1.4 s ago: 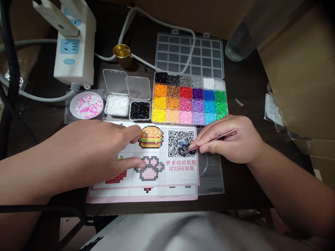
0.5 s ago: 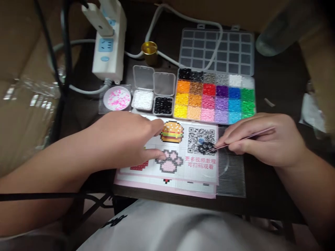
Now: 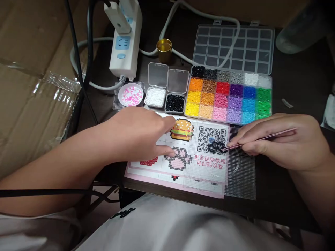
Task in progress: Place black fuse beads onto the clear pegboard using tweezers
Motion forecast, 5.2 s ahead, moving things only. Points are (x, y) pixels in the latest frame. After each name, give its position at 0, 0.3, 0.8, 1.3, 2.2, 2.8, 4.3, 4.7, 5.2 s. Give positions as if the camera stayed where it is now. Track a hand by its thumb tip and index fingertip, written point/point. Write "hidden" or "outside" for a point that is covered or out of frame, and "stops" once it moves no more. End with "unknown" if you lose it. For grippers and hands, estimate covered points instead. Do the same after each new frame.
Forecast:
left hand: (172, 152)/(161, 131) (170, 152)/(159, 132) (171, 150)/(160, 132) (171, 151)/(161, 131) (166, 148)/(159, 131) (168, 150)/(158, 131) (167, 148)/(158, 130) (168, 146)/(158, 131) (167, 149)/(159, 131)
right hand: (234, 147)/(238, 147) (234, 146)/(238, 146) (234, 147)/(239, 147) (235, 148)/(239, 147) (230, 146)/(231, 145) (230, 146)/(231, 145) (231, 144)/(233, 143) stops

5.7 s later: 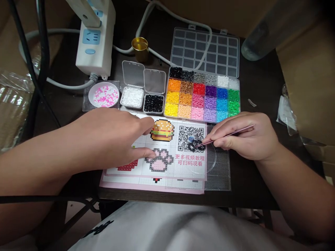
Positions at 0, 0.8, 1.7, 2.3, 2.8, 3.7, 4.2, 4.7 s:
pink tweezers: (226, 135) (227, 136) (228, 133) (234, 73) (175, 98) (174, 98) (175, 96) (237, 140)
left hand: (148, 151)/(141, 134) (154, 155)/(142, 134) (148, 151)/(140, 135) (148, 154)/(143, 136) (149, 156)/(144, 137) (150, 156)/(144, 137) (151, 156)/(146, 137) (151, 150)/(144, 135)
right hand: (208, 145)/(210, 143) (209, 145)/(211, 143) (210, 142)/(211, 141) (208, 77)/(204, 82) (154, 95)/(156, 105) (155, 95)/(155, 103) (156, 92)/(156, 99) (219, 135)/(213, 138)

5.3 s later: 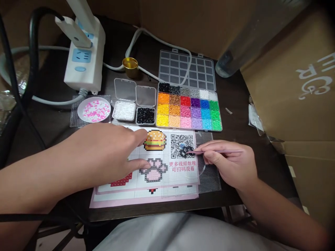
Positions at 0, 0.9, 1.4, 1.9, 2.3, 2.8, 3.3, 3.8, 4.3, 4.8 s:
pink tweezers: (215, 151) (214, 153) (224, 145) (244, 120) (247, 111) (248, 114) (257, 120) (255, 124) (252, 122) (245, 121)
left hand: (144, 162)/(137, 145) (144, 164)/(134, 148) (145, 162)/(136, 146) (143, 159)/(134, 145) stops
right hand: (201, 150)/(198, 155) (200, 151)/(196, 155) (214, 143)/(213, 144) (254, 111)/(243, 119) (257, 102)/(249, 115) (254, 101)/(250, 115) (258, 103)/(260, 122) (264, 101)/(260, 123) (257, 105)/(258, 121) (256, 113)/(252, 118)

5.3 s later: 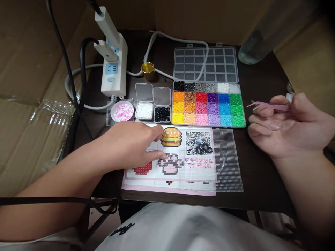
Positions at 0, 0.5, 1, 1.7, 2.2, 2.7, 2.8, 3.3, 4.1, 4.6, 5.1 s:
pink tweezers: (272, 107) (272, 107) (268, 109) (266, 113) (264, 112) (264, 113) (264, 113) (266, 114) (262, 116) stops
right hand: (291, 94)/(279, 100) (281, 99)/(278, 107) (283, 101)/(277, 108) (282, 114)/(274, 110) (277, 114)/(273, 107) (274, 113)/(277, 109) (273, 112)/(277, 109) (265, 111)/(274, 107) (266, 114)/(262, 106) (265, 113)/(264, 106) (263, 113)/(263, 106)

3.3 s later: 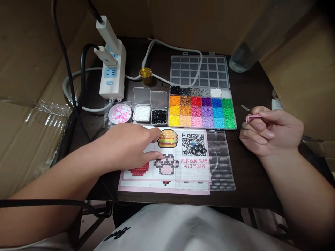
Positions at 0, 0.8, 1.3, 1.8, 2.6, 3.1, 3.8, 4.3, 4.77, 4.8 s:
pink tweezers: (253, 117) (250, 119) (250, 119) (248, 119) (247, 119) stops
right hand: (253, 114)/(259, 111) (253, 117)/(250, 110) stops

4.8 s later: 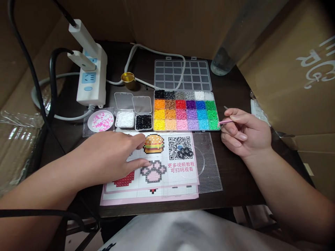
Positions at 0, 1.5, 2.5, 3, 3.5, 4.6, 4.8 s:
pink tweezers: (226, 122) (219, 145) (215, 151) (213, 151) stops
right hand: (228, 119)/(228, 114) (205, 150)/(202, 145) (200, 156)/(195, 155) (198, 154)/(194, 156) stops

